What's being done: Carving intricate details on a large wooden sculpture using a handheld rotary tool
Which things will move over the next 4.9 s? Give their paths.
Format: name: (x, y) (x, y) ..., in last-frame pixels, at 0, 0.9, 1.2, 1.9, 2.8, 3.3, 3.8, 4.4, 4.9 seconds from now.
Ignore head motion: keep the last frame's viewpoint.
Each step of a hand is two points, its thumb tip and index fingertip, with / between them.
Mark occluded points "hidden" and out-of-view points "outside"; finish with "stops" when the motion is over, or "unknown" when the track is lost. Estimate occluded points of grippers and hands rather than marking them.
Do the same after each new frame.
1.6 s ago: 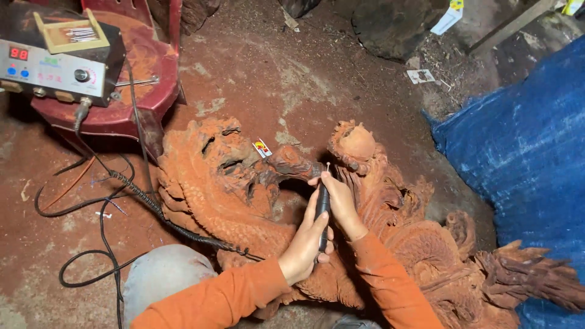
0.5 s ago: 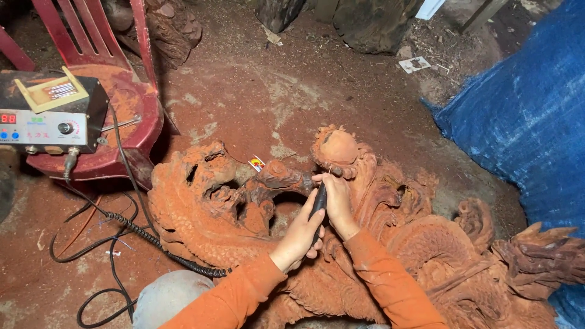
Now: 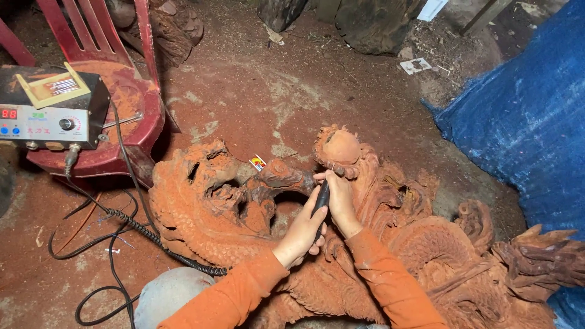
black rotary carving tool: (320, 205) (318, 202) (317, 206) (323, 211) (336, 224) (338, 219) stops
left hand: (322, 207)/(315, 188) (321, 203)/(315, 185) (321, 210)/(316, 188) (327, 217)/(321, 192) (342, 231)/(340, 215) (344, 228)/(333, 202) stops
right hand: (328, 171)/(313, 175) (329, 171)/(313, 174) (327, 175)/(313, 181) (330, 180)/(317, 187) (329, 183)/(323, 201) (334, 182)/(331, 198) stops

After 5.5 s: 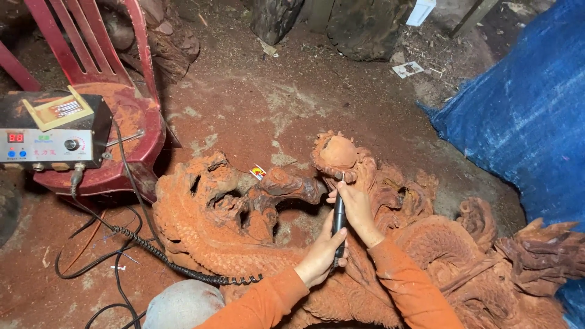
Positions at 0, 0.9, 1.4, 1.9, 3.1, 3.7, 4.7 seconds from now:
black rotary carving tool: (338, 219) (317, 213) (293, 194) (277, 206) (294, 177) stops
left hand: (344, 231)/(338, 206) (323, 220)/(317, 200) (295, 203)/(293, 187) (275, 213)/(273, 204) (291, 184)/(292, 169) stops
right hand: (341, 184)/(332, 195) (317, 182)/(316, 191) (310, 181)/(299, 179) (296, 194)/(287, 199) (314, 168)/(309, 160) stops

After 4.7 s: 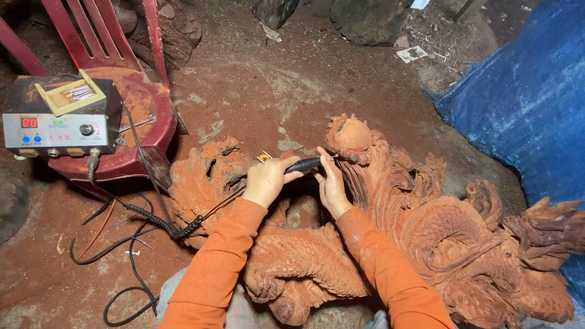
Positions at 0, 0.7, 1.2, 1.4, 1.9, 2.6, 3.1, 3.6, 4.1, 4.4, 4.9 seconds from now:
black rotary carving tool: (300, 166) (302, 166) (309, 176) (310, 186) (314, 195) (322, 193) (322, 193) (321, 194) (322, 199) stops
left hand: (299, 174)/(299, 159) (302, 174)/(301, 160) (309, 186)/(303, 174) (311, 194)/(305, 179) (312, 201)/(306, 182) (322, 200)/(318, 179) (321, 199)/(317, 179) (321, 202)/(316, 181) (324, 206)/(317, 185) stops
right hand: (322, 155)/(319, 146) (326, 156)/(327, 151) (322, 160)/(315, 154) (318, 166)/(308, 162) (312, 164)/(304, 166) (325, 162)/(319, 167) (325, 162)/(319, 166) (323, 164)/(318, 167) (323, 169)/(322, 182) stops

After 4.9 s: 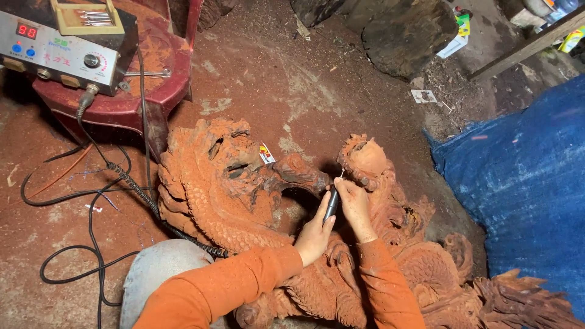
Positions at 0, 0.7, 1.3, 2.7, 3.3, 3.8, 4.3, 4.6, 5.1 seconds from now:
black rotary carving tool: (330, 207) (299, 183) (303, 174) (310, 170) (307, 171) (306, 172) (307, 171) (307, 168) (301, 165)
left hand: (330, 217)/(327, 193) (297, 190)/(306, 174) (294, 178)/(303, 166) (298, 175)/(309, 161) (296, 178)/(307, 163) (299, 177)/(307, 164) (299, 177)/(306, 164) (297, 176)/(305, 162) (293, 171)/(302, 157)
right hand: (334, 178)/(332, 195) (320, 173)/(312, 172) (323, 169)/(315, 160) (331, 166)/(327, 156) (328, 166)/(325, 157) (326, 168)/(321, 167) (327, 168)/(321, 166) (330, 164)/(322, 160) (325, 161)/(321, 152)

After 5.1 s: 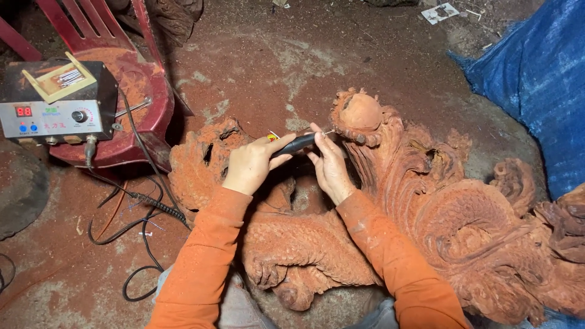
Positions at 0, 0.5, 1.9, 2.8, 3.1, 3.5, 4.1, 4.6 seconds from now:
black rotary carving tool: (294, 145) (303, 146) (326, 196) (337, 182) (337, 180) (336, 179) (325, 169) (323, 169)
left hand: (287, 155)/(292, 137) (297, 154)/(303, 139) (330, 204)/(313, 173) (338, 189)/(328, 169) (338, 188)/(328, 168) (337, 187)/(327, 167) (326, 177)/(320, 153) (322, 179)/(319, 155)
right hand: (318, 133)/(314, 124) (328, 137)/(324, 132) (322, 162)/(313, 163) (331, 150)/(334, 156) (332, 149)/(334, 155) (332, 149)/(333, 156) (331, 136)/(328, 145) (329, 138)/(326, 142)

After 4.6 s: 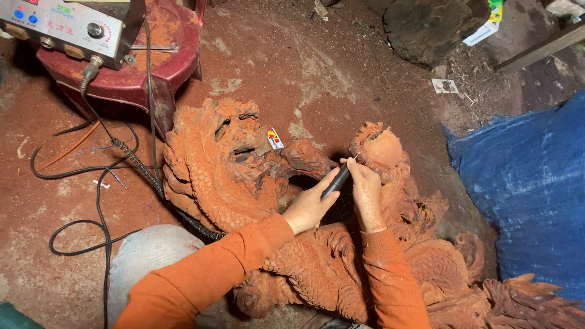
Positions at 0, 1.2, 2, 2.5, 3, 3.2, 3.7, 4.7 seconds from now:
left hand: (336, 193)/(336, 171) (336, 189)/(335, 170) (332, 193)/(331, 174) (339, 197)/(339, 175) (345, 199)/(344, 175) (346, 200)/(344, 176) (346, 200)/(343, 177) (335, 205)/(335, 182)
right hand: (349, 159)/(343, 161) (352, 157)/(345, 160) (344, 164)/(341, 163) (355, 166)/(344, 169) (359, 166)/(349, 163) (359, 165)/(349, 163) (356, 169)/(347, 165) (350, 176)/(341, 174)

